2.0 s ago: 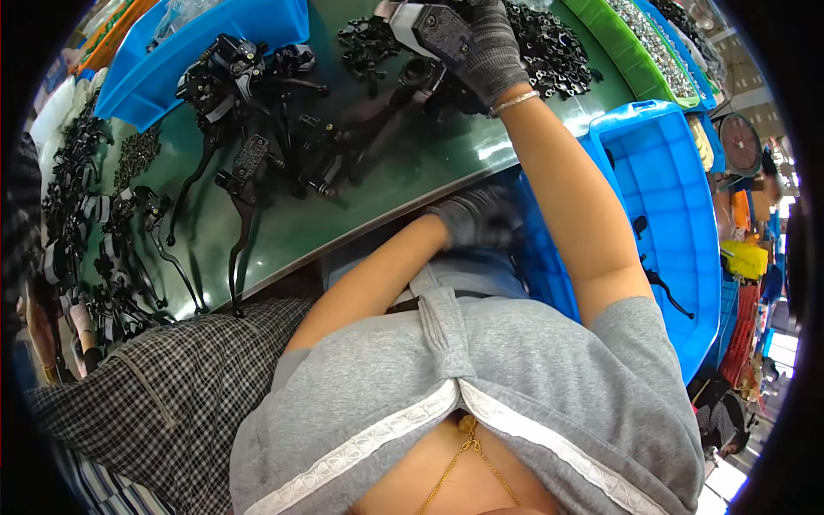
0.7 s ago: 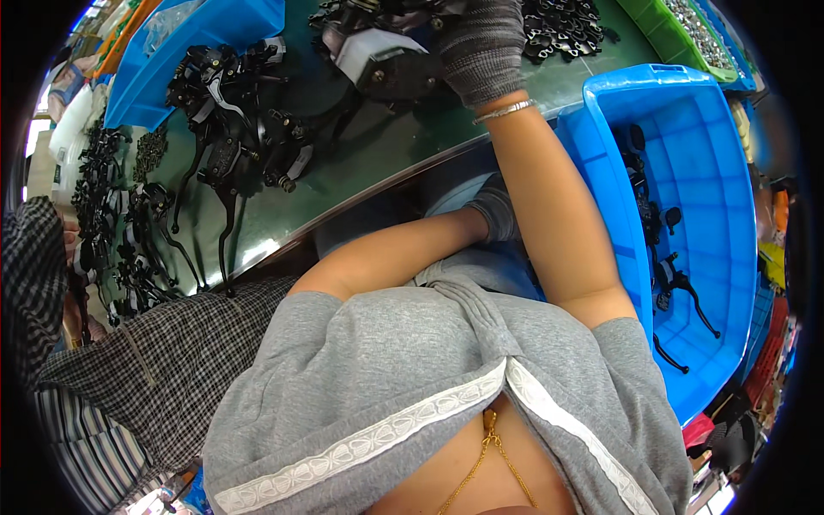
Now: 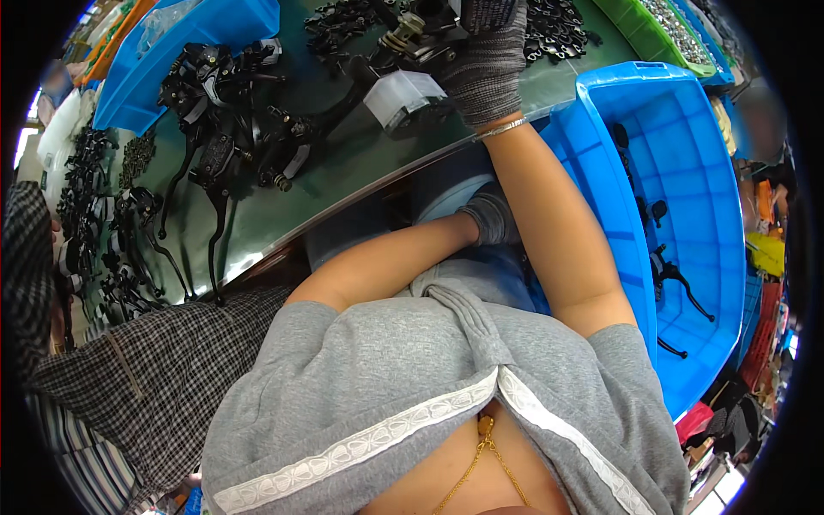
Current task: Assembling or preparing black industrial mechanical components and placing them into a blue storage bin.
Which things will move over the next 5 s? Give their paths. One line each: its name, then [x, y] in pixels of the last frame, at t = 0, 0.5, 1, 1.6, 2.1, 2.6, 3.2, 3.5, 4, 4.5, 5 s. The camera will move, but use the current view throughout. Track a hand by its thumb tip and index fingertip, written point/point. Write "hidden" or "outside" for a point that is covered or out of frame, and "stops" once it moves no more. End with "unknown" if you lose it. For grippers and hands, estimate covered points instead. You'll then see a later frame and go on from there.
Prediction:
black brake lever assembly with white-labelled reservoir: hidden [522, 235] [327, 263] [282, 188] [297, 181] [304, 166] [294, 154] [296, 155] [303, 152] stops
black brake lever assembly with white-labelled reservoir: [409, 80] [407, 58] [373, 93] stops
silver and black power screwdriver: hidden hidden hidden hidden hidden hidden [281, 33] [245, 62] [245, 62] [283, 41] [262, 72]
left hand: [541, 225]/[542, 207] [519, 259]/[542, 225] [334, 291]/[298, 225] [281, 209]/[254, 169] [305, 203]/[263, 168] [308, 167]/[282, 150] [297, 147]/[276, 137] [300, 151]/[284, 141] [299, 143]/[287, 138] stops
right hand: [407, 37]/outside [400, 14]/outside [383, 46]/outside [389, 30]/outside outside outside outside/[144, 24] [128, 57]/[145, 52] [112, 58]/[127, 72] [128, 62]/[141, 61] [136, 63]/[155, 54]

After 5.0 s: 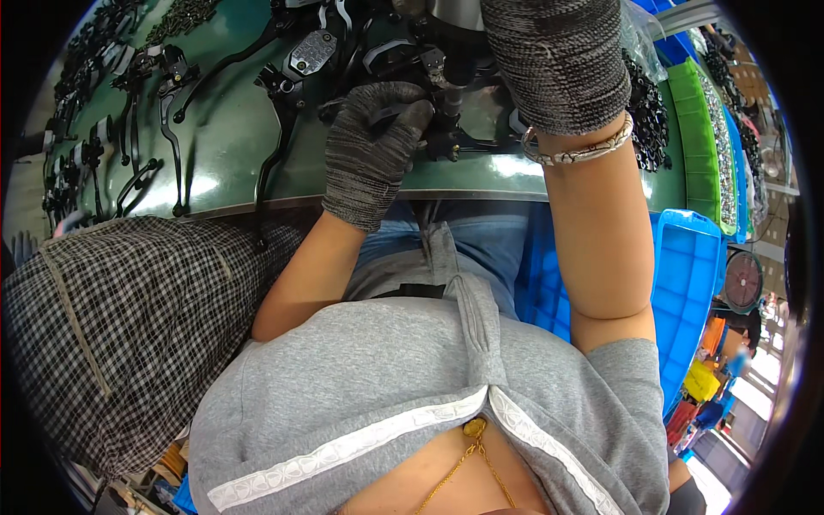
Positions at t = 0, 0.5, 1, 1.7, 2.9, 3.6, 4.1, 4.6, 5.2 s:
black brake lever assembly with white-labelled reservoir: [422, 124] [422, 124] [420, 122] [437, 133] [449, 125] [429, 113] [247, 39] [224, 59] [195, 67]
black brake lever assembly with white-labelled reservoir: [391, 59] [391, 59] [391, 59] [391, 59] [391, 59] [391, 59] [391, 59] [391, 59] outside
silver and black power screwdriver: [461, 13] [485, 7] [482, 4] [475, 22] hidden [710, 56] stops
left hand: [427, 110]/[413, 94] [425, 107]/[414, 96] [423, 105]/[412, 95] [436, 112]/[423, 99] [424, 118]/[405, 93] [428, 120]/[412, 97] [177, 39]/[169, 35] [254, 61]/[203, 47] [347, 96]/[296, 46]

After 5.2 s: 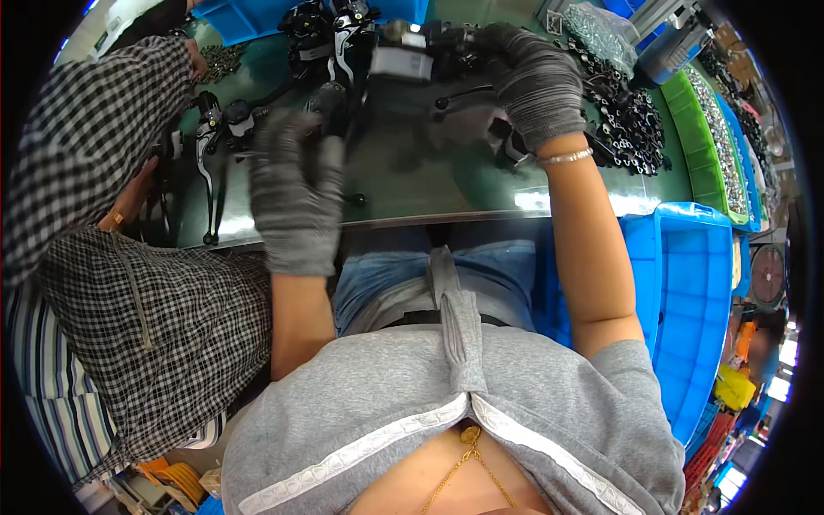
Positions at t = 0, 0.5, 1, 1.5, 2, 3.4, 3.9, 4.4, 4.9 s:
black brake lever assembly with white-labelled reservoir: [412, 54] [410, 121] [405, 108] [403, 108] [407, 110] [408, 116] [403, 117] [408, 128] [417, 122]
silver and black power screwdriver: [672, 51] [627, 31] [565, 14] [486, 6] [511, 13] outside outside [651, 1] [651, 1]
left hand: [344, 149]/[300, 111] [397, 100]/[405, 104] [352, 96]/[399, 90] [354, 95]/[407, 98] [361, 95]/[413, 99] [363, 100]/[413, 105] [369, 90]/[411, 98] [384, 91]/[423, 114] [378, 94]/[421, 110]
right hand: [482, 68]/[472, 41] [519, 137]/[563, 85] outside unknown

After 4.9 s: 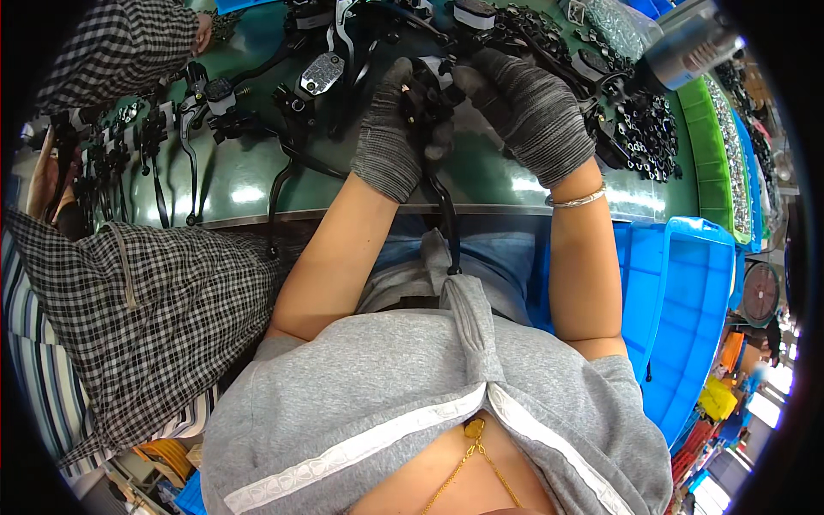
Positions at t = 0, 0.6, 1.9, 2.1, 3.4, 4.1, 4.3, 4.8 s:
black brake lever assembly with white-labelled reservoir: [433, 90] [437, 87] [336, 9] [320, 14] [320, 14] hidden hidden hidden
black brake lever assembly with white-labelled reservoir: hidden hidden [532, 121] [515, 113] [466, 131] [424, 94] [367, 73] [481, 135]
silver and black power screwdriver: [685, 51] [685, 51] [685, 51] [677, 53] [621, 66] [638, 68] [667, 77] [627, 55]
left hand: [396, 57]/[438, 79] [404, 55]/[439, 79] [391, 34]/outside [514, 141]/[507, 79] [473, 140]/[485, 118] [426, 93]/[437, 58] [365, 71]/[363, 19] [486, 130]/[509, 122]
right hand: [462, 82]/[469, 63] [476, 82]/[479, 58] [524, 95]/[526, 71] [529, 77]/[540, 43] [621, 44]/outside [694, 26]/outside [731, 73]/outside [692, 7]/outside

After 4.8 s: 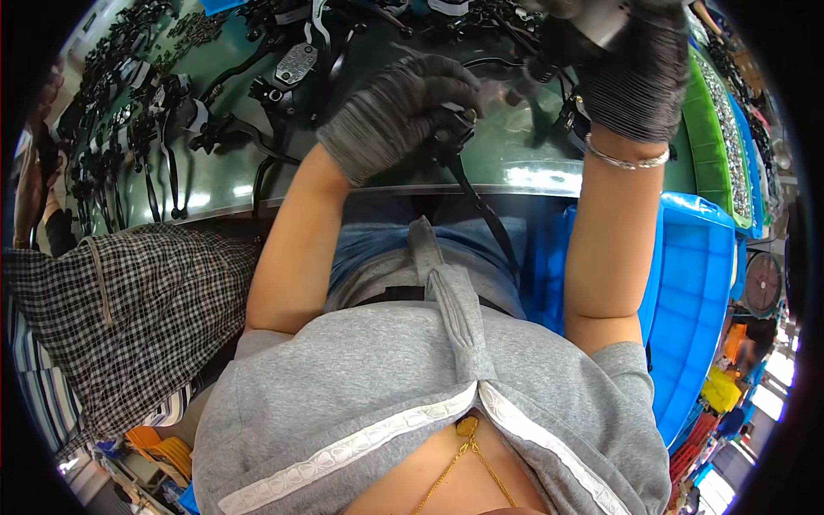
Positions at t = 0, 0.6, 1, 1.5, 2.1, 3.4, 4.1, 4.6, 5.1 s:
black brake lever assembly with white-labelled reservoir: [451, 126] [464, 142] [451, 149] [443, 136] [443, 129] [436, 134] [428, 130] [423, 132] [416, 130]
silver and black power screwdriver: [599, 21] [585, 64] [561, 66] [531, 46] [539, 36] [545, 59] [521, 43] [503, 37] [502, 26]
left hand: [455, 121]/[478, 110] [470, 139]/[486, 121] [471, 112]/[466, 106] [435, 92]/[417, 84] [432, 87]/[409, 93] [426, 89]/[406, 95] [422, 85]/[401, 93] [417, 85]/[397, 92] [409, 84]/[396, 82]

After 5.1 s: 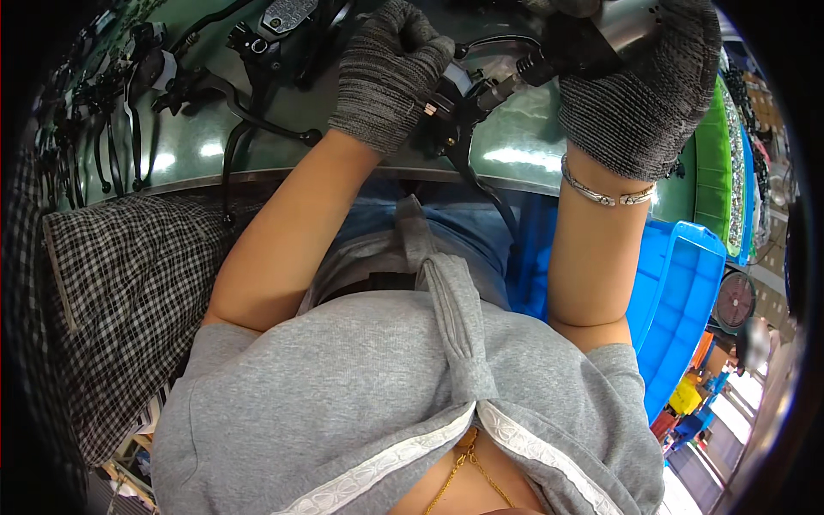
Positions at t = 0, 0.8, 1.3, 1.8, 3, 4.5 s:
black brake lever assembly with white-labelled reservoir: [453, 98] [458, 105] [450, 106] outside [222, 11] [222, 11]
black brake lever assembly with white-labelled reservoir: hidden hidden [633, 148] [633, 148] [646, 136] [455, 80]
silver and black power screwdriver: [621, 26] [655, 28] [671, 11] [671, 11] [671, 11] hidden
small black clamp with bolts: hidden [499, 120] [545, 128] stops
left hand: [446, 45]/[430, 40] [453, 54]/[429, 50] [444, 52]/[420, 47] [189, 7]/outside [516, 129]/[573, 88] [418, 126]/[377, 116]

